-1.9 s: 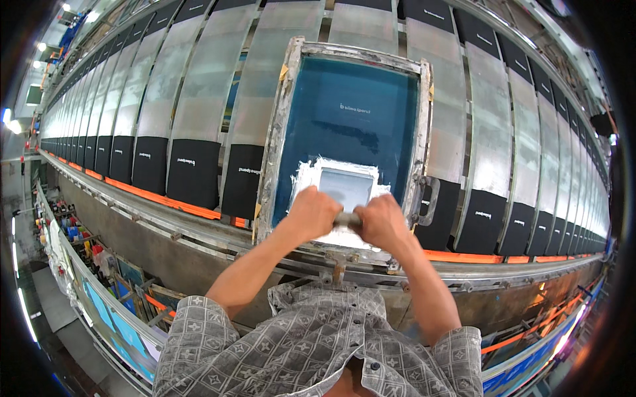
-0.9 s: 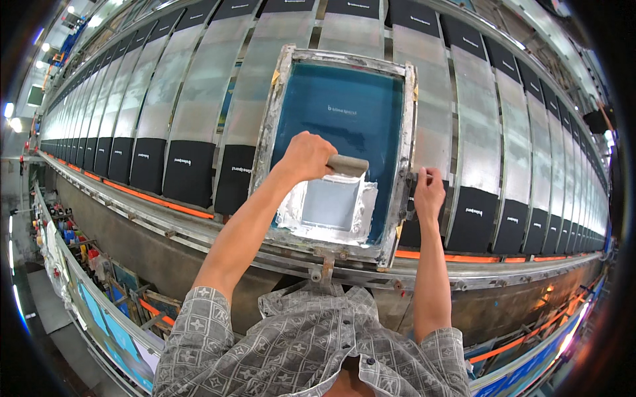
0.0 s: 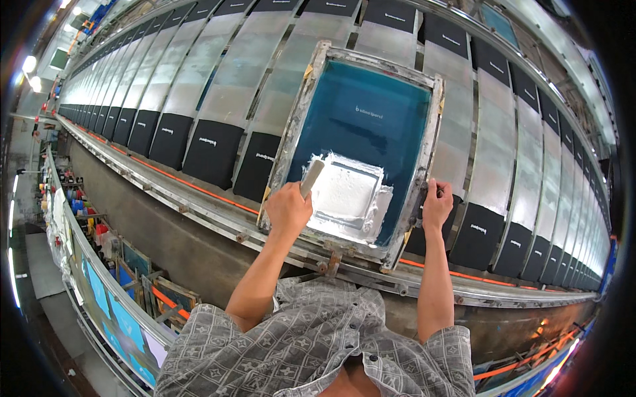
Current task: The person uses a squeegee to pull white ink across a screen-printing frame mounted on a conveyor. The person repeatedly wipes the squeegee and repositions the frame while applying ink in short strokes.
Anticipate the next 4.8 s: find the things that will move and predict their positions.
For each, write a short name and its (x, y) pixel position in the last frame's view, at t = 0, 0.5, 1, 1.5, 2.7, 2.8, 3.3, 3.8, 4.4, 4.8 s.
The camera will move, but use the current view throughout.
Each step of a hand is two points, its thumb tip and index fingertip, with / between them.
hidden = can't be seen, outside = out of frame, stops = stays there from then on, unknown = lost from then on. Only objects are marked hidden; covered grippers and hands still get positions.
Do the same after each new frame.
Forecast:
ink-covered squeegee: (310, 181) (359, 176) (342, 224) (357, 177) (362, 163) (358, 168) (272, 198) (275, 188) (273, 196) (294, 139)
screen-printing frame with blue mesh: (356, 154) (357, 151) (357, 151) (357, 151) (356, 153) (355, 154) (296, 132) (288, 133) (281, 126) (281, 126)
left hand: (311, 194)/(301, 189) (345, 181)/(344, 173) (334, 217)/(330, 215) (342, 181)/(343, 175) (347, 170)/(346, 161) (346, 173)/(348, 167) (258, 201)/(264, 191) (265, 191)/(263, 181) (266, 193)/(262, 189) (281, 146)/(278, 139)
right hand: (434, 179)/(434, 185) (392, 169)/(398, 169) (348, 223)/(358, 219) (360, 186)/(369, 181) (434, 179)/(435, 183) (433, 180)/(432, 184) (374, 158)/(373, 164) (362, 155)/(370, 157) (280, 198)/(286, 193) (297, 151)/(305, 146)

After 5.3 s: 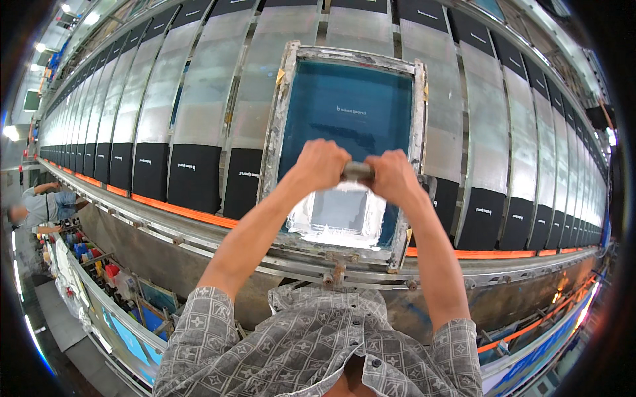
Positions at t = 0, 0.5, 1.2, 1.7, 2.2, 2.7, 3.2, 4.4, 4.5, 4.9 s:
ink-covered squeegee: (357, 172) (345, 227) (308, 228) (270, 215) (272, 147) (273, 168) (269, 193) (231, 216) (210, 206) (203, 198)
screen-printing frame with blue mesh: (345, 150) (345, 150) (315, 145) (279, 144) (268, 142) (268, 142) (268, 142) (242, 137) (223, 135) (212, 140)
left hand: (340, 177)/(338, 171) (333, 224)/(329, 217) (285, 231)/(298, 221) (252, 219)/(255, 212) (260, 154)/(260, 149) (259, 170)/(257, 167) (255, 190)/(254, 189) (212, 216)/(220, 209) (196, 206)/(201, 201) (195, 201)/(193, 194)
right hand: (364, 182)/(369, 174) (353, 231)/(361, 219) (403, 159)/(402, 167) (359, 157)/(361, 163) (275, 158)/(286, 150) (281, 175)/(286, 170) (280, 197)/(283, 191) (322, 143)/(327, 153) (297, 144)/(302, 152) (276, 144)/(285, 151)

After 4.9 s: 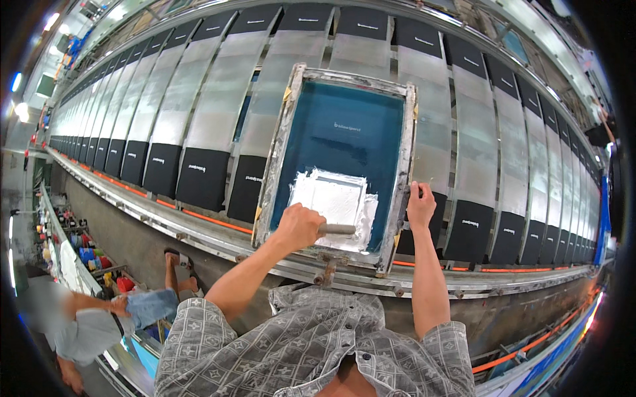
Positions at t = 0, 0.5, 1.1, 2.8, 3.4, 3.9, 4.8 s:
ink-covered squeegee: (334, 229) (345, 182) (350, 178) (276, 161) (279, 156) (273, 174) (204, 201)
screen-printing frame with blue mesh: (340, 167) (272, 153) (272, 153) (272, 153) (272, 153) (272, 153) (224, 144)
left hand: (322, 233)/(320, 224) (334, 188)/(330, 183) (337, 186)/(333, 181) (266, 171)/(266, 164) (268, 161)/(268, 156) (261, 180)/(255, 173) (192, 201)/(195, 199)
right hand: (414, 182)/(416, 188) (351, 194)/(360, 188) (357, 190)/(360, 186) (281, 166)/(294, 163) (285, 166)/(291, 161) (341, 167)/(351, 168) (281, 154)/(286, 160)

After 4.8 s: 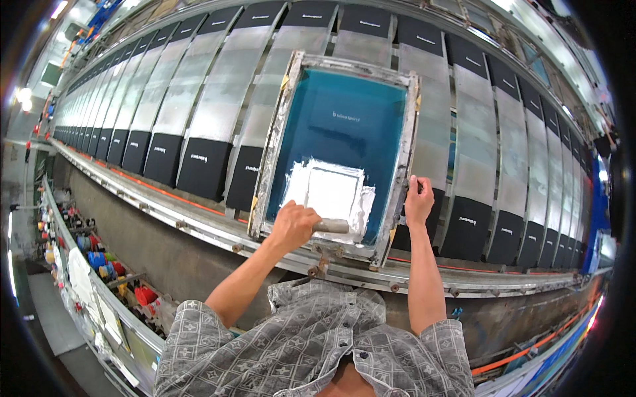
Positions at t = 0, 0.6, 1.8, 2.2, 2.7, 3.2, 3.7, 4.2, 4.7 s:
ink-covered squeegee: (328, 225) (344, 180) (341, 177) (276, 212) (265, 199) (270, 190) (278, 160) (274, 158) (210, 194)
screen-printing frame with blue mesh: (338, 157) (340, 158) (337, 159) (291, 146) (278, 148) (267, 141) (267, 141) (278, 145) (232, 137)
left hand: (310, 225)/(315, 222) (334, 183)/(330, 177) (326, 177)/(329, 176) (258, 214)/(267, 206) (255, 202)/(252, 195) (261, 191)/(256, 187) (269, 164)/(267, 158) (264, 159)/(264, 154) (196, 193)/(202, 188)
right hand: (413, 177)/(413, 182) (352, 186)/(356, 182) (414, 177)/(417, 182) (368, 162)/(368, 170) (348, 162)/(356, 169) (279, 199)/(282, 192) (287, 167)/(289, 161) (353, 162)/(358, 167) (291, 147)/(295, 152)

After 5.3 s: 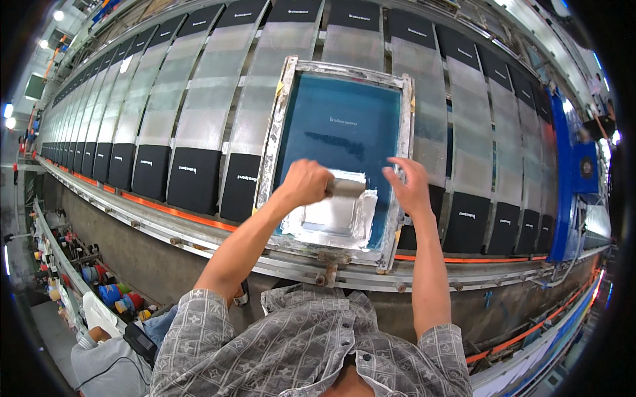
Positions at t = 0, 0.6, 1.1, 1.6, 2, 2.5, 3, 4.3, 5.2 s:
ink-covered squeegee: (342, 187) (342, 198) (338, 226) (340, 196) (288, 197) (138, 199) (125, 200) (95, 222) (65, 207)
screen-printing frame with blue mesh: (337, 162) (337, 162) (337, 162) (344, 159) (336, 153) (352, 38) outside outside outside
left hand: (328, 193)/(325, 183) (327, 200)/(324, 194) (321, 226)/(321, 223) (322, 201)/(332, 190) (291, 219)/(279, 210) (138, 223)/(127, 206) (124, 219)/(137, 207) (100, 236)/(100, 221) (82, 223)/(84, 214)
right hand: (386, 169)/(394, 161) (351, 209)/(355, 198) (348, 234)/(359, 222) (416, 198)/(414, 210) (406, 194)/(401, 196) (422, 92)/(422, 94) (429, 29)/(426, 31) (343, 18)/(346, 20) outside

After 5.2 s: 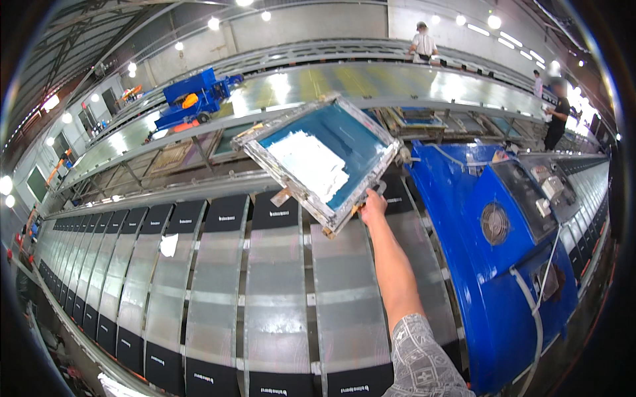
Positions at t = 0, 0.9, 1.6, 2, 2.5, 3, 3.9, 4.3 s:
ink-covered squeegee: (121, 389) (180, 343) (209, 351) (211, 350) (230, 356) (275, 388) outside outside
screen-printing frame with blue mesh: (320, 159) (281, 307) (288, 327) (286, 323) (295, 325) (288, 327) (339, 304) (334, 314)
left hand: outside (156, 339)/(173, 333) (190, 350)/(204, 340) (195, 349)/(210, 342) (216, 355)/(230, 348) (264, 391)/(268, 385) outside/(250, 390) outside/(239, 391)
right hand: (366, 186)/(370, 185) (373, 326)/(378, 326) (363, 346)/(384, 334) (378, 323)/(383, 333) (379, 326)/(383, 322) (361, 333)/(367, 326) (344, 346)/(344, 340) (340, 351)/(337, 347)

